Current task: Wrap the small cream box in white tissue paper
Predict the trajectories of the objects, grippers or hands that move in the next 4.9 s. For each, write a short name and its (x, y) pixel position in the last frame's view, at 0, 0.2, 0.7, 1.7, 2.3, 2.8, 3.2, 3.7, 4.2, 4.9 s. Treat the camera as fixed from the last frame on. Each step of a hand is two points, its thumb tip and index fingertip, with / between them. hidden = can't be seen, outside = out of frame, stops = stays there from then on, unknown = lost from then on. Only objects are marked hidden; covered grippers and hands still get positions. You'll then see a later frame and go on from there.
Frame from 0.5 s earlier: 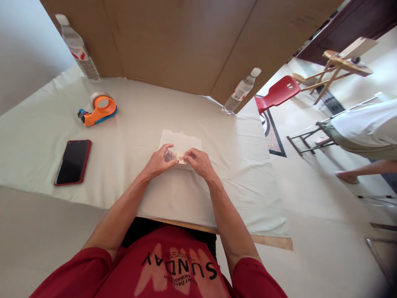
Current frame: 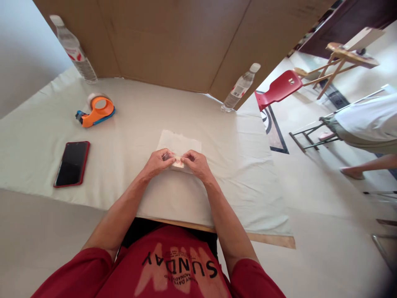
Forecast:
white tissue paper: (179, 150) (179, 151) (180, 150) (178, 149) (178, 152) (180, 150) (181, 148) (184, 149) (186, 154) (187, 154)
left hand: (174, 160)/(171, 160) (175, 159)/(171, 160) (173, 158)/(170, 157) (159, 159)/(153, 158) (162, 158)/(157, 162) (162, 158)/(158, 160) (168, 155)/(165, 156) (171, 160)/(174, 159) (173, 162)/(176, 160) (173, 164)/(179, 163)
right hand: (182, 158)/(183, 160) (188, 155)/(187, 155) (178, 165)/(176, 161) (179, 162)/(173, 159) (179, 162)/(174, 161) (179, 162)/(174, 160) (180, 163)/(174, 160) (179, 164)/(174, 161) (197, 163)/(198, 154) (197, 164)/(201, 161)

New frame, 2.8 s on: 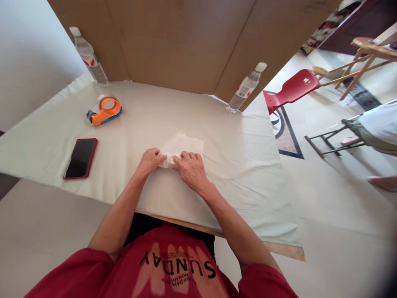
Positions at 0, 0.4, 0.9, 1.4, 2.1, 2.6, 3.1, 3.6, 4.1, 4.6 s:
white tissue paper: (182, 150) (183, 147) (185, 149) (188, 153) (189, 154) (188, 153) (186, 150) stops
left hand: (164, 157)/(160, 159) (169, 154)/(167, 155) (171, 159)/(175, 158) (174, 161)/(177, 160) (174, 163)/(180, 162) (175, 162)/(180, 163) (176, 162)/(180, 164) (177, 162)/(180, 164) (176, 164)/(181, 156) (180, 162)/(178, 162)
right hand: (180, 161)/(176, 159) (181, 162)/(175, 160) (180, 163)/(176, 160) (198, 162)/(200, 154) (198, 164)/(203, 161) (194, 165)/(197, 167) (192, 159)/(194, 154) (186, 156)/(187, 151) (180, 167)/(181, 152) (189, 165)/(185, 151)

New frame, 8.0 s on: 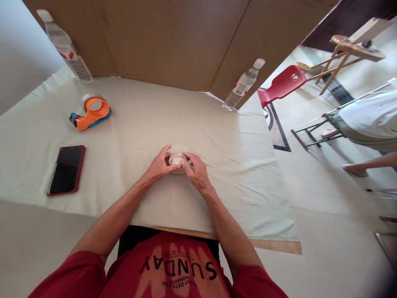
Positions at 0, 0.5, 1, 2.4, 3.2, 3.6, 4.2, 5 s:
left hand: (180, 165)/(172, 145) (181, 166)/(176, 148) (181, 163)/(176, 150) (179, 163)/(179, 158) (175, 162)/(174, 158) (177, 163)/(175, 159) (175, 162)/(174, 158) (171, 160)/(171, 151)
right hand: (182, 161)/(180, 154) (185, 158)/(184, 152) (178, 168)/(179, 150) (180, 155)/(180, 159) (177, 153)/(177, 157) (179, 155)/(178, 159) (179, 171)/(177, 158) (178, 171)/(177, 153)

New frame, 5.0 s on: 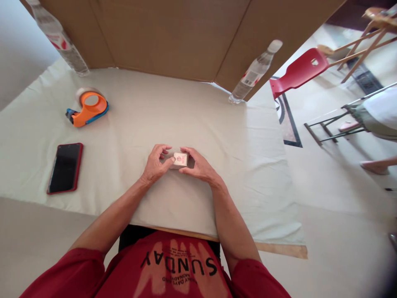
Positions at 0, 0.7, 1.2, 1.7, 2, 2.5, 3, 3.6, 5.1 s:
small cream box: (180, 160) (179, 159) (177, 161) (177, 168) (176, 169) (177, 168) (177, 166) stops
left hand: (172, 158)/(171, 149) (172, 158)/(172, 150) (176, 160)/(171, 146) (181, 172)/(181, 148) (180, 172)/(182, 149) (180, 172)/(183, 148) (180, 171)/(180, 144) (174, 157)/(175, 149) (158, 147)/(157, 147)
right hand: (179, 169)/(178, 150) (177, 167)/(176, 154) (178, 168)/(177, 153) (188, 165)/(182, 163) (187, 164)/(181, 164) (187, 154)/(185, 157) (182, 154)/(182, 156) (184, 129)/(185, 133) (201, 146)/(202, 143)

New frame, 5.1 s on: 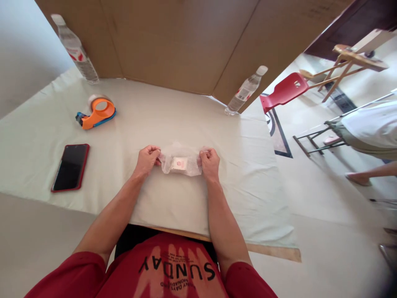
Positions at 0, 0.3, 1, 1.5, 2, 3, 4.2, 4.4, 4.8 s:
small cream box: (179, 164) (179, 164) (179, 164) (179, 164) (179, 164) (179, 164) (225, 166) (222, 165) (179, 164)
white tissue paper: (181, 161) (181, 159) (182, 156) (179, 152) (178, 167) (178, 162) stops
left hand: (161, 151)/(159, 151) (165, 152)/(164, 148) (163, 149)/(163, 143) (164, 154)/(165, 146) (164, 175)/(165, 169) (180, 177)/(175, 156) (173, 178)/(170, 161) stops
right hand: (201, 152)/(202, 149) (196, 152)/(200, 147) (204, 148)/(202, 152) (189, 155)/(190, 151) (190, 181)/(187, 183) (201, 172)/(200, 162) (220, 167)/(230, 160) (217, 166)/(227, 158) (182, 167)/(180, 154)

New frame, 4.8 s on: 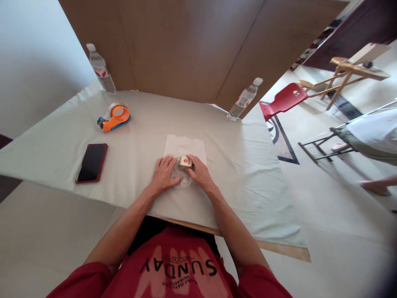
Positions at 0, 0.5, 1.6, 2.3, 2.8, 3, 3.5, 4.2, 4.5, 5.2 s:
small cream box: (185, 162) (184, 162) (184, 165) (185, 171) (186, 172) (186, 172) (180, 174) hidden hidden hidden
white tissue paper: (184, 159) (184, 159) (187, 155) (190, 157) (190, 159) (191, 160) (190, 160) (187, 160) (189, 158) (194, 156)
left hand: (179, 177)/(177, 160) (177, 178)/(175, 159) (175, 177)/(176, 173) (182, 167)/(179, 170) (182, 168)/(178, 171) (182, 168)/(178, 171) (173, 168)/(172, 164) (165, 167)/(159, 165) (172, 166)/(169, 169) (179, 168)/(183, 166)
right hand: (188, 167)/(186, 155) (188, 170)/(185, 157) (193, 175)/(190, 175) (191, 167)/(188, 168) (195, 165)/(195, 169) (202, 164)/(198, 164) (185, 179)/(182, 172) (185, 174)/(180, 171) (183, 173)/(179, 170) (189, 177)/(183, 174)

